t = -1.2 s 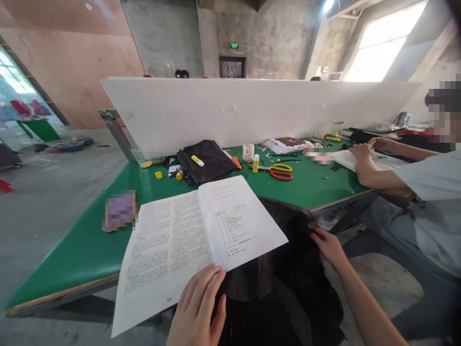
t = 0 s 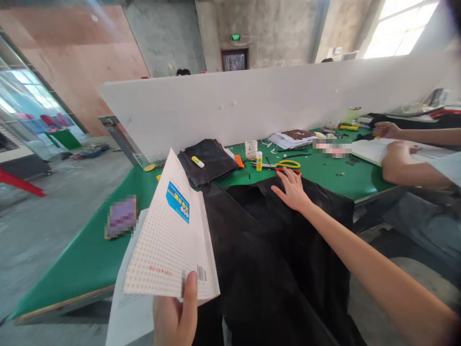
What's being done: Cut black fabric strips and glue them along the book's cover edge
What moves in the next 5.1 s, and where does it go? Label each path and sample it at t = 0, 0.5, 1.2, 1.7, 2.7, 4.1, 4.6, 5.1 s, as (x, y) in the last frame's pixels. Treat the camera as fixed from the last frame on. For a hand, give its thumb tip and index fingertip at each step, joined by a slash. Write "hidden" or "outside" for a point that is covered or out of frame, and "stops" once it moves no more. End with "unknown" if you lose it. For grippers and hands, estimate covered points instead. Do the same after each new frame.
open paperback book: (176, 248) (174, 251) (204, 247) (208, 247) (206, 246) (206, 239) stops
large black fabric sheet: (277, 255) (276, 252) (301, 231) (292, 206) (297, 204) (258, 197) (266, 199) (275, 201)
left hand: (193, 276)/(187, 256) (197, 287)/(192, 263) (221, 286)/(239, 246) (223, 213)/(220, 194) (229, 199)/(225, 200) (228, 205)/(231, 195) stops
right hand: (274, 186)/(278, 172) (293, 176)/(293, 175) (277, 142)/(276, 143) (269, 163)/(271, 152) (238, 180)/(234, 175) (263, 183)/(258, 180) unknown

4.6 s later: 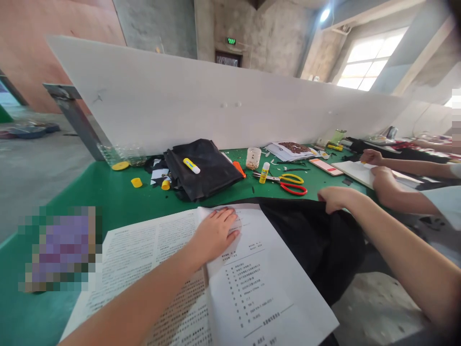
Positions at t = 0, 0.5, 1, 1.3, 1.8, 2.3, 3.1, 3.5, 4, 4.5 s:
large black fabric sheet: (321, 242) (334, 242) (324, 255) (321, 245) (306, 241) (301, 238) (310, 244) (303, 228) (313, 245) (306, 235)
left hand: (239, 231)/(239, 217) (238, 232)/(238, 218) (241, 235)/(238, 218) (239, 233)/(238, 218) (234, 227)/(237, 217) (218, 212)/(227, 203) (221, 214)/(223, 209) (215, 213)/(223, 200) (230, 225)/(234, 221) (228, 221)/(234, 219)

